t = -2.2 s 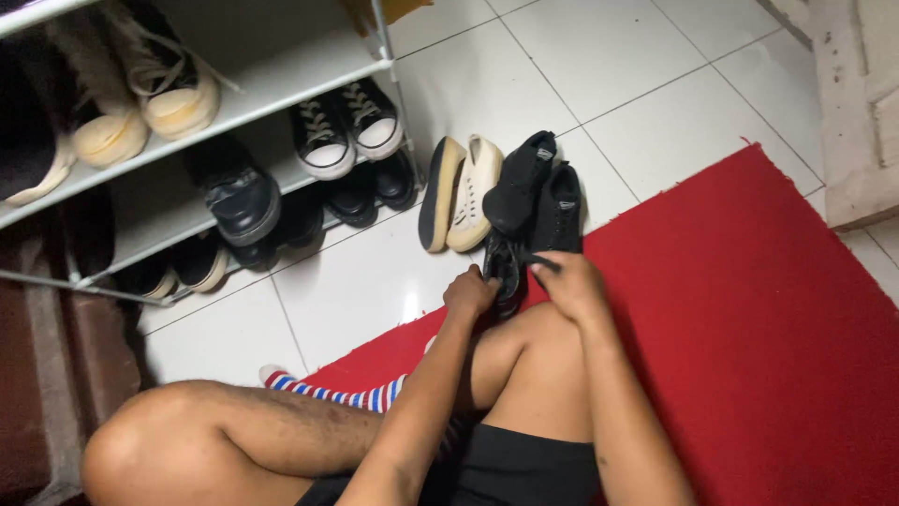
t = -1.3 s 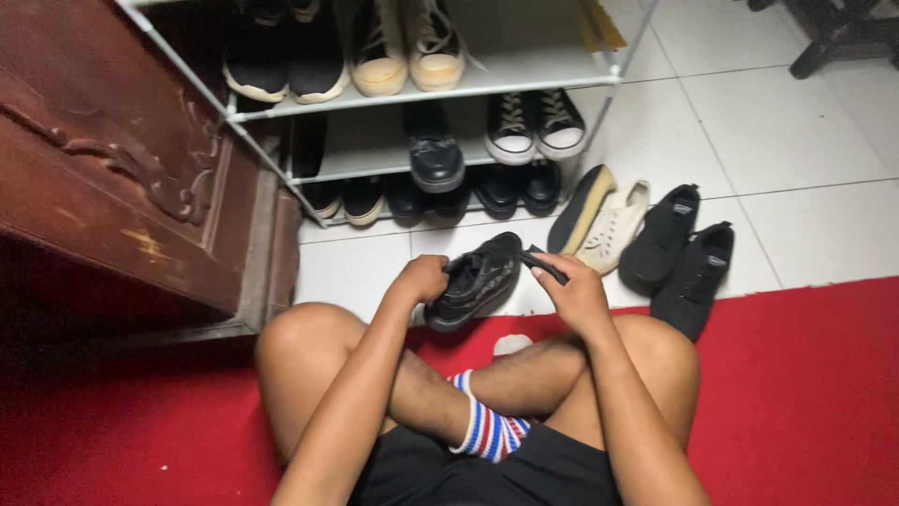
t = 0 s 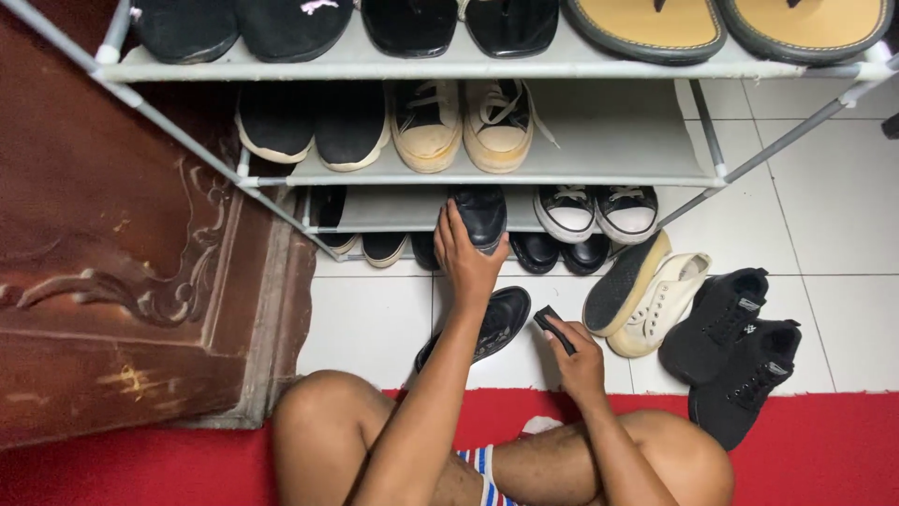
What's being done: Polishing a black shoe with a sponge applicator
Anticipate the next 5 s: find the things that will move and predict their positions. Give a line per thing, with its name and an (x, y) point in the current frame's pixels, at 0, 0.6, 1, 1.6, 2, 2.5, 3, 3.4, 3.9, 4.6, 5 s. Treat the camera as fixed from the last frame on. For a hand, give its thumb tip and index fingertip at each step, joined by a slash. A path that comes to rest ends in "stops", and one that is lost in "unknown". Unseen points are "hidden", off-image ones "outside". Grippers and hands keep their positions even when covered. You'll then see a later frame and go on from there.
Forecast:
black sponge applicator: (553, 327) (560, 326) (548, 355) (544, 333) (536, 331) (518, 350) (525, 337) (523, 338) (516, 348) (517, 338) (520, 336)
left hand: (505, 237)/(451, 201) (441, 321)/(430, 305) (467, 372)/(456, 354) (464, 350)/(460, 344) (455, 328)/(458, 320) (433, 361)/(436, 323) (430, 322)/(431, 320) (439, 370)/(438, 358) (449, 333)/(447, 323) (466, 350)/(436, 299) (451, 376)/(452, 306)
right hand: (546, 335)/(545, 316) (555, 329)/(556, 314) (539, 359)/(540, 342) (537, 336)/(534, 319) (525, 332)/(523, 316) (509, 354)/(506, 339) (517, 341)/(513, 326) (516, 343)/(512, 327) (506, 351)/(502, 332) (510, 343)/(506, 326) (511, 340)/(509, 323)

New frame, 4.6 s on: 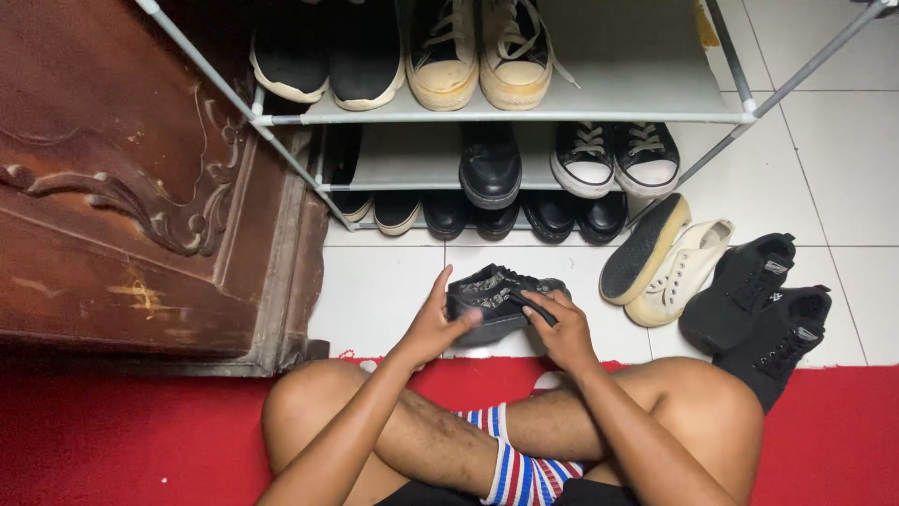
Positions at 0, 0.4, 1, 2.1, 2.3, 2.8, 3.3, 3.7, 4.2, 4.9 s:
black sponge applicator: (534, 305) (537, 301) (543, 304) (523, 312) (541, 302) (531, 292) (524, 297) (508, 305) (498, 311) (524, 299)
left hand: (483, 309)/(452, 261) (467, 338)/(468, 266) (467, 341)/(459, 270) (459, 334)/(464, 279) (454, 335)/(463, 277) (460, 336)/(474, 277) (458, 337)/(476, 277) (462, 337)/(478, 278) (459, 337)/(479, 278) (454, 336)/(474, 274)
right hand: (527, 310)/(523, 293) (528, 307)/(526, 289) (536, 308)/(531, 290) (516, 316)/(514, 301) (533, 304)/(534, 291) (524, 297)/(524, 285) (518, 301)/(517, 286) (503, 311)/(502, 297) (496, 318)/(493, 300) (516, 301)/(516, 288)

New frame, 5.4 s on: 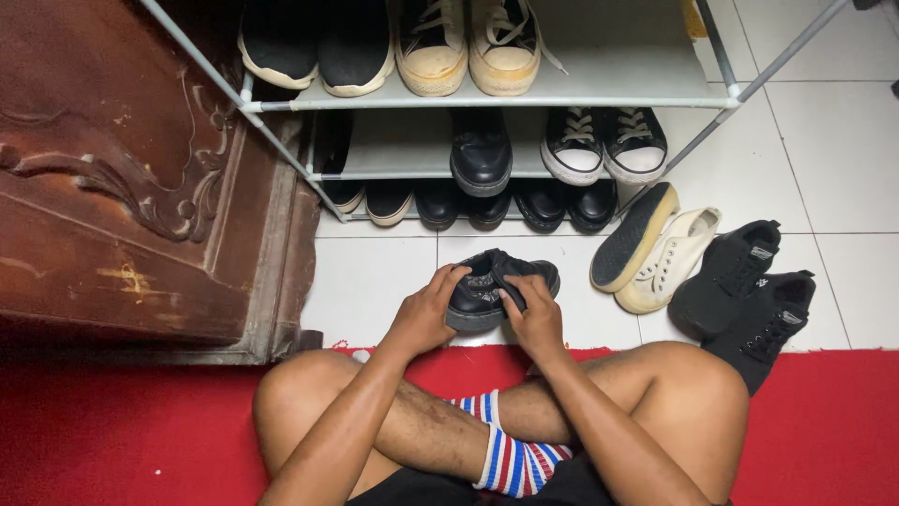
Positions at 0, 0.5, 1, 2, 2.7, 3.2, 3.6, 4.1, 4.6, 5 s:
black sponge applicator: (510, 290) (510, 288) (520, 287) (530, 286) (519, 289) (529, 283) (531, 281) (521, 285) stops
left hand: (446, 328)/(469, 269) (445, 327)/(466, 265) (441, 324)/(452, 258) (476, 334)/(463, 257) (477, 342)/(474, 265) (477, 342)/(472, 266) (474, 344)/(471, 269) (471, 340)/(464, 268) stops
right hand: (501, 292)/(505, 278) (505, 294)/(504, 279) (514, 292)/(513, 280) (522, 288)/(523, 274) (512, 291)/(513, 275) (523, 284)/(524, 272) (526, 284)/(527, 271) (517, 291)/(516, 278) (513, 294)/(512, 279) (521, 290)/(521, 274)

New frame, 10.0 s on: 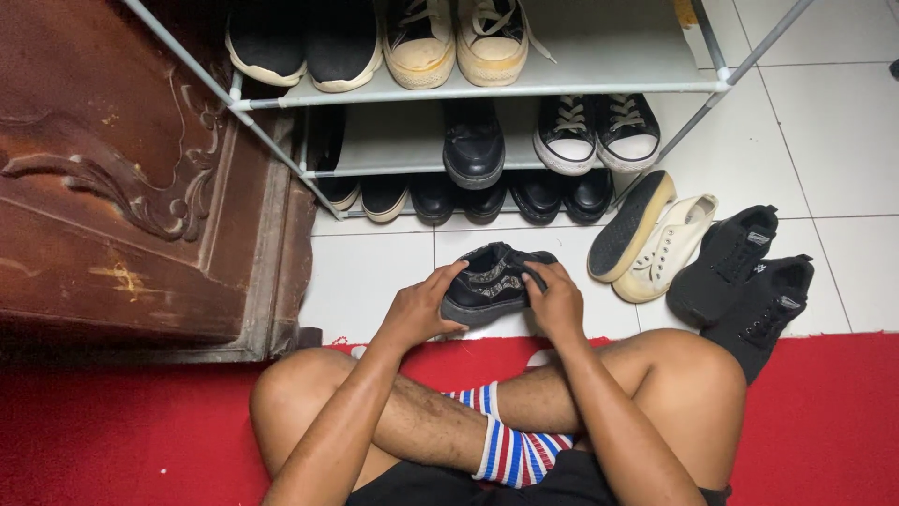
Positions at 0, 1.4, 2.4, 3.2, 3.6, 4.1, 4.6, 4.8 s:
black sponge applicator: (531, 274) (512, 286) (534, 277) (491, 301) (546, 274) (497, 299) stops
left hand: (460, 333)/(466, 262) (462, 327)/(459, 251) (456, 326)/(452, 253) (461, 322)/(443, 257) (459, 320)/(441, 255) stops
right hand: (525, 277)/(524, 263) (506, 292)/(502, 275) (526, 278)/(526, 266) (487, 307)/(481, 292) (542, 278)/(542, 268) (493, 305)/(488, 291) stops

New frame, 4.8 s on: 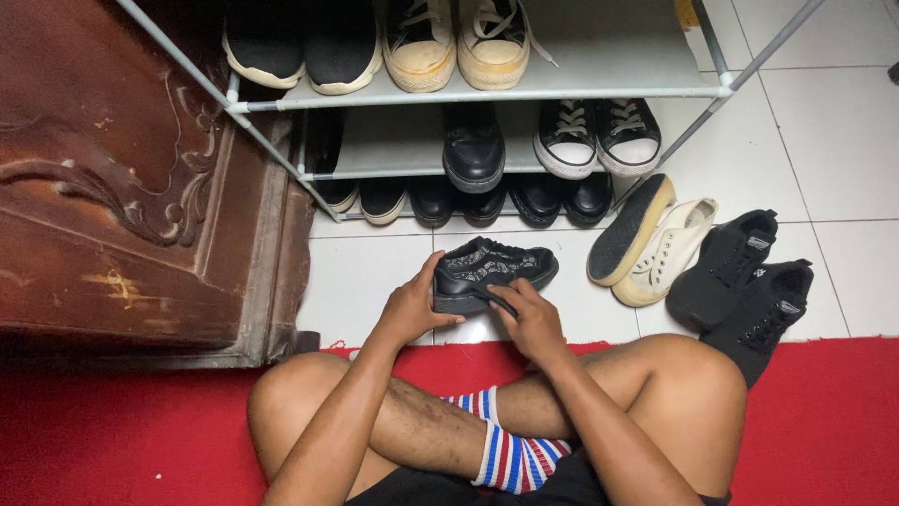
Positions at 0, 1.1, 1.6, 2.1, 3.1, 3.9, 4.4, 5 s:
black sponge applicator: (497, 299) (524, 284) (509, 291) (502, 299) (528, 280) (495, 305) (508, 291) (522, 287)
left hand: (461, 323)/(443, 252) (464, 326)/(446, 249) (462, 330)/(454, 253) (464, 330)/(456, 254) (458, 326)/(444, 253) (463, 331)/(459, 255) (465, 332)/(463, 257) (467, 338)/(467, 263)
right hand: (493, 305)/(489, 292) (519, 290)/(517, 276) (503, 296)/(499, 283) (497, 309)/(490, 292) (522, 284)/(519, 274) (489, 310)/(482, 294) (502, 296)/(498, 279) (515, 289)/(513, 272)

